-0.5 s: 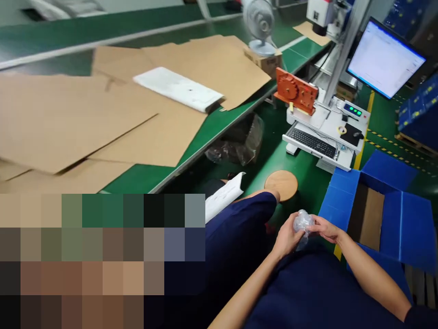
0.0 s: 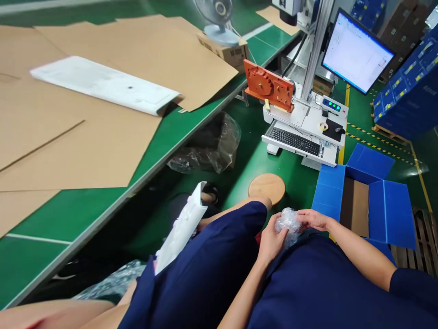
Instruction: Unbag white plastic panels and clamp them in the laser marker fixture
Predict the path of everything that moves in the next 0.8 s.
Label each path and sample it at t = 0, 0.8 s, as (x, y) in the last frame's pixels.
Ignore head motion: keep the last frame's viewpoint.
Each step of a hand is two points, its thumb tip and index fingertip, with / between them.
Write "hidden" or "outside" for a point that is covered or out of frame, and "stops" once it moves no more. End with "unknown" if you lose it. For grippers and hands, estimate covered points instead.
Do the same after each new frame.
clear plastic bag: (289, 225) (292, 138)
left hand: (285, 227)/(284, 216) (290, 141)/(286, 136)
right hand: (296, 218)/(291, 220) (291, 133)/(288, 137)

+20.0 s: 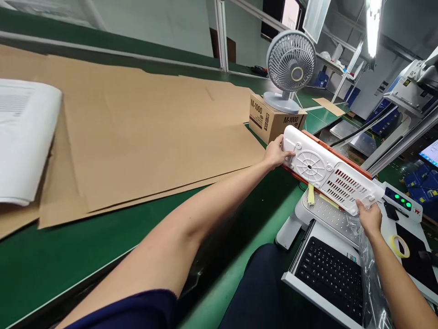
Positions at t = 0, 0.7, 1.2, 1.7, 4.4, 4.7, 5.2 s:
clear plastic bag: (372, 279) (369, 267) outside outside outside outside outside
white vented plastic panel: (330, 173) (329, 169) (334, 175) (349, 189) stops
right hand: (357, 200)/(362, 203) (357, 195)/(362, 198) (392, 221)/(393, 220) outside outside outside outside

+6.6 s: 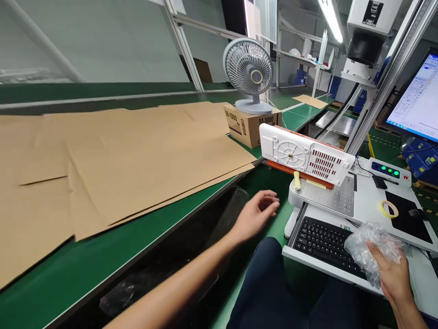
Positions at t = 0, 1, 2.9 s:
clear plastic bag: (372, 249) (336, 176) outside
white vented plastic panel: (306, 156) (303, 156) (341, 230)
left hand: (281, 203)/(276, 196) (275, 151)/(264, 143) (284, 205)/(258, 188)
right hand: (367, 242)/(373, 237) (334, 175)/(340, 171) outside

